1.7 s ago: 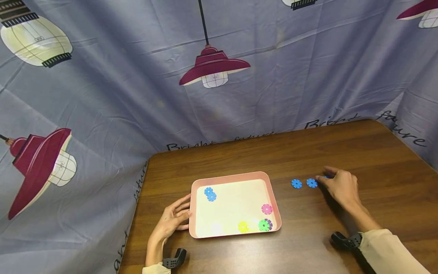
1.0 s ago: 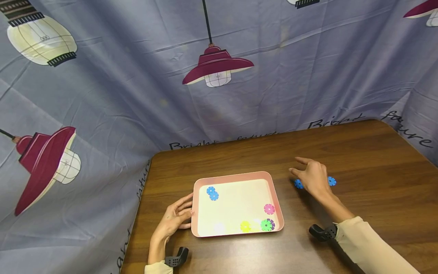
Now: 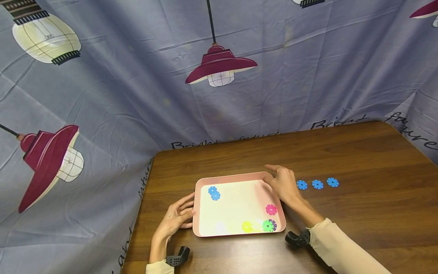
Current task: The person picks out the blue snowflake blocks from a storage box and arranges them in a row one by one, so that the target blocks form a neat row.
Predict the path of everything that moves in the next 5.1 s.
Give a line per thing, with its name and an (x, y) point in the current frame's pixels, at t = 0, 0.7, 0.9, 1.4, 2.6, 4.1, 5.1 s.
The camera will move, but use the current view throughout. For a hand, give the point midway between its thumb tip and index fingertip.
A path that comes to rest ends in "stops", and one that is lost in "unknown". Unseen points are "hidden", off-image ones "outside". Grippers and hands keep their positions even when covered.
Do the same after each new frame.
right hand: (270, 172) (254, 178) (251, 180) (243, 183) (223, 192) (217, 195) (218, 194)

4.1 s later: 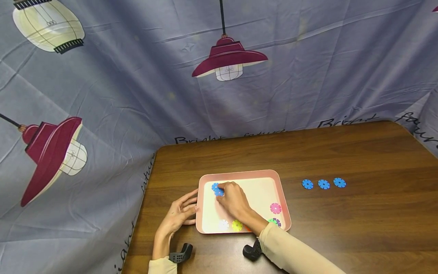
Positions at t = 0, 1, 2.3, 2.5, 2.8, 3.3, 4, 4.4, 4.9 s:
blue snowflake block: (220, 193) (218, 191) (248, 178) (256, 175) (268, 172) (296, 168) (326, 170) (343, 173) (356, 179)
right hand: (221, 192) (222, 191) (252, 177) (259, 175) (272, 172) (299, 167) (330, 169) (348, 172) (360, 177)

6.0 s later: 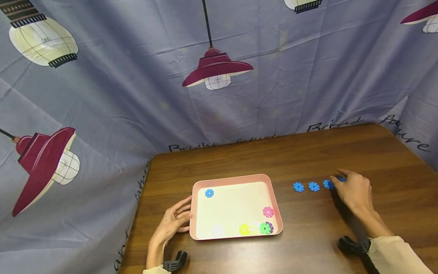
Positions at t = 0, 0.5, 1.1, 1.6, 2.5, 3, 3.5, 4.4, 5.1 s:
blue snowflake block: (209, 193) (209, 193) (209, 193) (209, 193) (207, 192) (208, 192) (208, 192) (215, 187) (252, 167)
right hand: (338, 174) (295, 170) (243, 181) (222, 188) (208, 192) (208, 192) (210, 193) (216, 186) (254, 166)

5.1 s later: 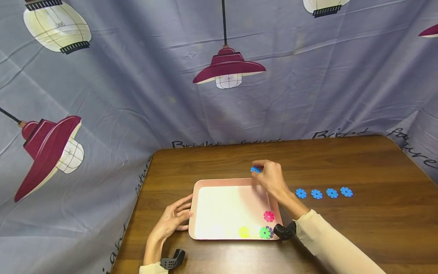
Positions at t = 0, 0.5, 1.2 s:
blue snowflake block: (256, 170) (291, 167) (354, 178)
right hand: (259, 169) (294, 164) (358, 175)

